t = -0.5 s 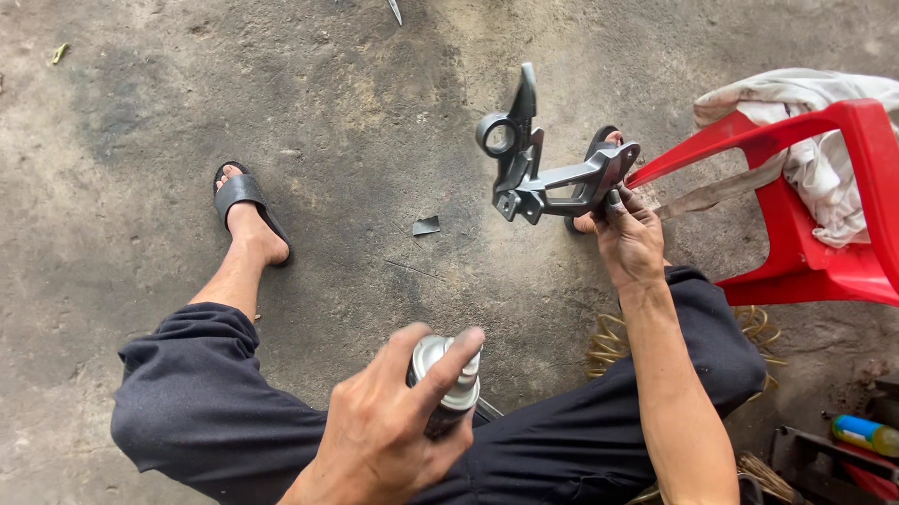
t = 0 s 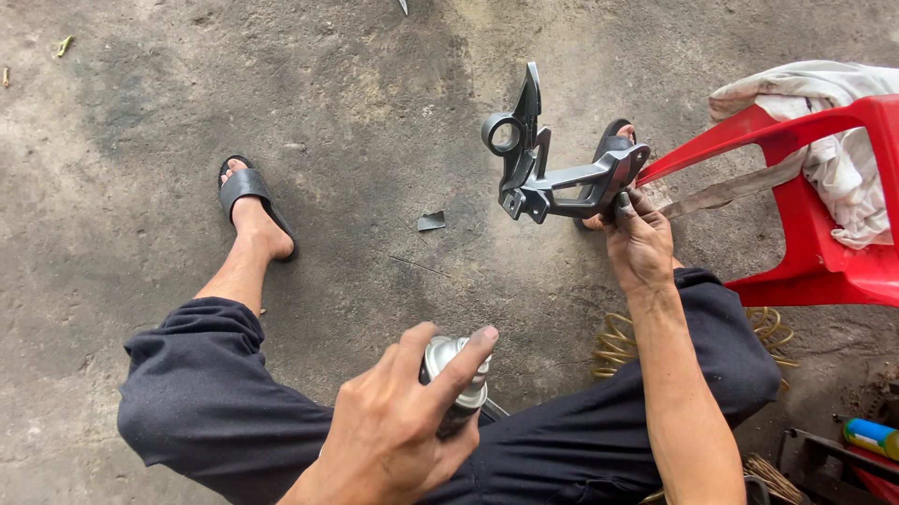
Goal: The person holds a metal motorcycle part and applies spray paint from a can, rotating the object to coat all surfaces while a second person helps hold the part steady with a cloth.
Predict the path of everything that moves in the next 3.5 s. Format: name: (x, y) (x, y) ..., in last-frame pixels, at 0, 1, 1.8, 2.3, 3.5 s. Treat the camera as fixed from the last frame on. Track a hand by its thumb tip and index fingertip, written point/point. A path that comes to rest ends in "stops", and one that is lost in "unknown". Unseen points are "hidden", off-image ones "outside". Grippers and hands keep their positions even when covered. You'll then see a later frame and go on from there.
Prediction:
dark gray metal motorcycle bracket: (559, 175) (548, 193) (568, 188) (582, 176) (801, 89)
black spray paint can: (455, 390) (479, 341) (440, 351) (463, 318) (369, 386)
left hand: (472, 419)/(488, 336) (497, 350)/(510, 275) (477, 363)/(435, 291) (496, 325)/(452, 261) (375, 345)/(329, 298)
right hand: (621, 201)/(623, 192) (624, 212)/(624, 201) (685, 131)/(683, 117) (721, 111)/(716, 103) outside

